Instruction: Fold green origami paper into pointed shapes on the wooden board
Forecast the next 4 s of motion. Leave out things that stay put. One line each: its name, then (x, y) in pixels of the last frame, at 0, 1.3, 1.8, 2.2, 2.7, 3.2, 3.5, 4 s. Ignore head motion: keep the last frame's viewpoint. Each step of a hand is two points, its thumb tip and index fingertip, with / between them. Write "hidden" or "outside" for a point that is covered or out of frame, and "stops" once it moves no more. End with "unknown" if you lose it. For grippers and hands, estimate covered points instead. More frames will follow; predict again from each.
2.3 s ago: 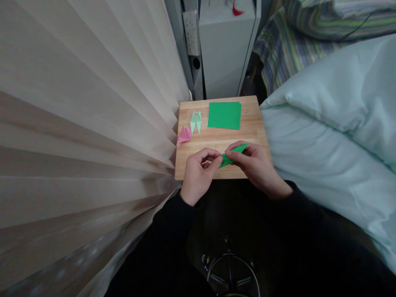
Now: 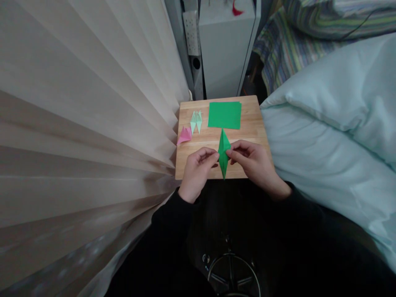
folded green origami paper: (223, 153) (215, 168) (221, 145) (219, 147) (220, 147) (219, 148) (219, 149) (219, 152)
left hand: (222, 153)/(219, 156) (218, 152)/(214, 153) (226, 154)/(222, 151) (226, 155)/(218, 152) (222, 153)/(220, 155) (224, 154)/(220, 156) (225, 155)/(218, 158) (214, 147)/(201, 129)
right hand: (221, 154)/(225, 156) (225, 169)/(227, 160) (224, 154)/(233, 150) (224, 159)/(229, 154) (224, 160)/(229, 159) (224, 158)/(233, 160) (222, 158)/(233, 160) (226, 158)/(239, 152)

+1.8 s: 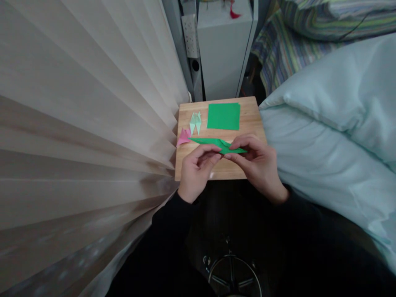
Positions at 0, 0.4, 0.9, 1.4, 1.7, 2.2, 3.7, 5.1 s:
folded green origami paper: (220, 146) (219, 148) (219, 149) (218, 150) (218, 151) (218, 153) (220, 173) (220, 169)
left hand: (225, 155)/(221, 152) (225, 156)/(217, 153) (221, 154)/(219, 156) (223, 156)/(219, 157) (224, 156)/(217, 159) (214, 149)/(200, 131) (231, 165)/(227, 166) (221, 153)/(217, 155)
right hand: (223, 155)/(232, 152) (223, 160)/(228, 155) (223, 161)/(228, 160) (223, 159)/(232, 161) (221, 160)/(232, 162) (226, 159)/(238, 153) (225, 150)/(232, 163) (218, 163)/(218, 170)

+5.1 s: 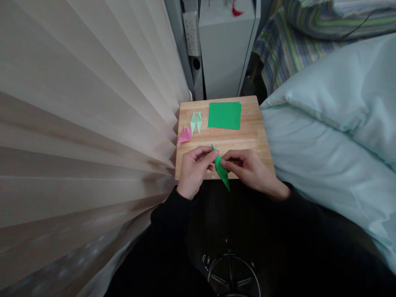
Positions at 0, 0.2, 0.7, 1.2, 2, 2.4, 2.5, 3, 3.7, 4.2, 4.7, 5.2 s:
folded green origami paper: (221, 168) (220, 168) (217, 166) (218, 172) (218, 175) (219, 178) (218, 178) (218, 178) (217, 179) (217, 176) (218, 179) (225, 167)
left hand: (222, 152)/(217, 154) (220, 151)/(215, 156) (219, 152)/(213, 153) (224, 158)/(219, 159) (228, 161)/(226, 163) (229, 164)/(231, 169) (229, 164)/(231, 169) (231, 163)/(231, 168) (230, 164)/(230, 168) (231, 162)/(229, 167) (230, 164)/(232, 168) (232, 158)/(232, 156)
right hand: (218, 162)/(219, 169) (216, 164)/(217, 169) (221, 158)/(222, 160) (220, 157)/(226, 157) (220, 160)/(227, 158) (224, 161)/(227, 162) (223, 162)/(227, 162) (222, 159)/(228, 160) (222, 158)/(229, 161) (230, 146)/(231, 153) (223, 160)/(229, 162) (232, 151)/(234, 153)

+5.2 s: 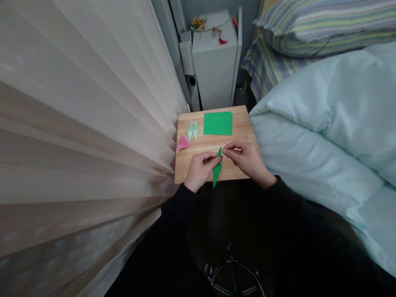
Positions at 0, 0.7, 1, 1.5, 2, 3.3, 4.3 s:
left hand: (223, 159)/(223, 158) (223, 153)/(220, 154) (226, 155)/(221, 156) (221, 153)/(213, 149) (220, 154)/(215, 149) (224, 155)/(219, 160) (217, 151)/(213, 153)
right hand: (222, 153)/(224, 155) (219, 161)/(223, 161) (220, 160)/(225, 162) (219, 160)/(222, 163) (220, 159)/(223, 164) (220, 158)/(223, 162) (218, 163)/(220, 167)

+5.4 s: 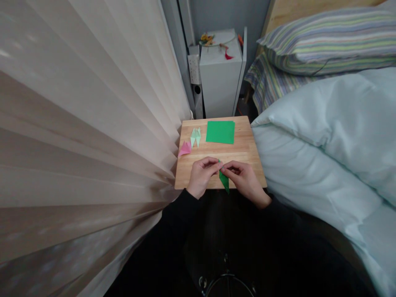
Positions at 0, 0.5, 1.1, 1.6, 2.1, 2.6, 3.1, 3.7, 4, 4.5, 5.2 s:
folded green origami paper: (224, 177) (226, 180) (222, 187) (224, 178) (223, 179) (224, 180) (219, 179) (224, 170) (220, 167) (223, 166) (225, 167)
left hand: (226, 164)/(221, 165) (224, 165)/(220, 165) (205, 149)/(201, 153) (223, 162)/(220, 162) (224, 164)/(221, 164) (223, 163)/(220, 164) (218, 158)/(215, 160) (227, 164)/(223, 165) (222, 161)/(219, 162) (223, 162)/(219, 162) (223, 166)/(225, 165)
right hand: (220, 170)/(221, 173) (219, 171)/(220, 174) (215, 175)/(221, 181) (218, 168)/(220, 173) (219, 168)/(221, 170) (218, 168)/(221, 172) (215, 171)/(218, 175) (222, 165)/(224, 169) (224, 163)/(223, 167) (221, 165)/(224, 167) (227, 169)/(227, 170)

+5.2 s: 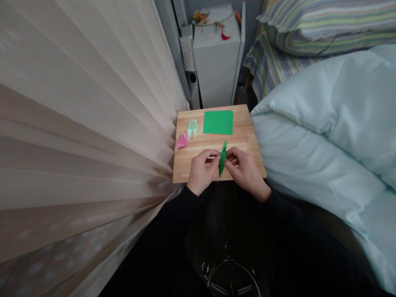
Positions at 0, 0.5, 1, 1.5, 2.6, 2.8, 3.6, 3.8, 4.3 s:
right hand: (225, 160)/(225, 162) (223, 156)/(226, 158) (222, 156)/(227, 158) (221, 157)/(227, 161) (221, 158)/(225, 158) (220, 156)/(228, 155) (223, 155)/(224, 159) stops

